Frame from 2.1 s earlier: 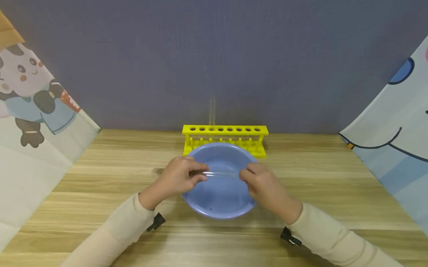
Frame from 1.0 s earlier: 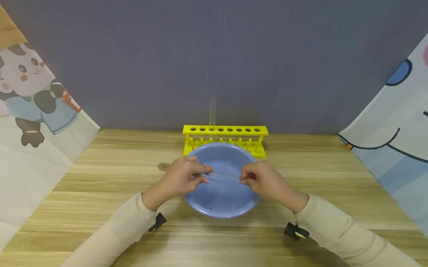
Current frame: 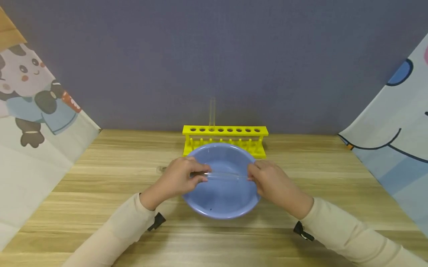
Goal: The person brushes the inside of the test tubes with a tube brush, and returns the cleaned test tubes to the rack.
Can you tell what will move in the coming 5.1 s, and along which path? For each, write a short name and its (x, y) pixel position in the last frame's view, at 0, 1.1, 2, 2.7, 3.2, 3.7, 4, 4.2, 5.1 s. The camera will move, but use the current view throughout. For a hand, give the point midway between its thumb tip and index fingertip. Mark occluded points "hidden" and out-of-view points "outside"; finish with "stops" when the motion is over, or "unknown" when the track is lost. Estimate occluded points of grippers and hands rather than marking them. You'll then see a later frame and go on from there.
clear glass test tube: (199, 174) (198, 176) (194, 173) (190, 170) (188, 166) (187, 164) (188, 164) (186, 167) (185, 171)
wire tube brush with brown bristles: (206, 174) (213, 177) (218, 176) (223, 176) (224, 173) (224, 167) (223, 168) (224, 169) (228, 170)
left hand: (211, 177) (208, 181) (204, 177) (200, 174) (199, 170) (198, 167) (198, 167) (198, 169) (196, 175)
right hand: (256, 180) (268, 179) (272, 182) (278, 188) (277, 186) (270, 176) (270, 178) (274, 177) (286, 172)

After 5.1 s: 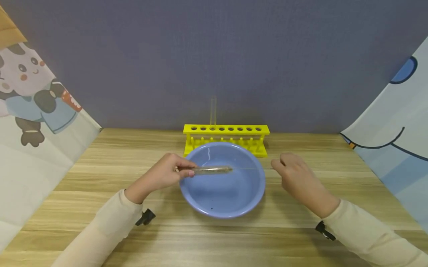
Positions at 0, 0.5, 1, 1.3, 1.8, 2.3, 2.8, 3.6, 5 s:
clear glass test tube: (186, 171) (183, 173) (182, 171) (183, 169) (181, 168) (179, 168) (177, 168) (175, 168) (184, 129)
wire tube brush with brown bristles: (229, 170) (233, 172) (235, 176) (237, 178) (242, 180) (246, 178) (247, 170) (256, 166) (240, 175)
left hand: (197, 174) (193, 175) (191, 176) (190, 174) (188, 173) (185, 172) (182, 170) (178, 170) (185, 130)
right hand: (287, 172) (291, 175) (289, 183) (290, 190) (295, 196) (298, 189) (301, 175) (313, 164) (282, 165)

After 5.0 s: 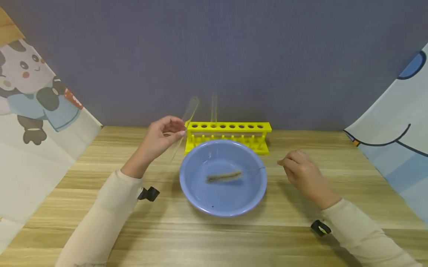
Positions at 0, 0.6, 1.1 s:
clear glass test tube: (184, 128) (181, 105) hidden
left hand: (185, 129) (185, 102) unknown

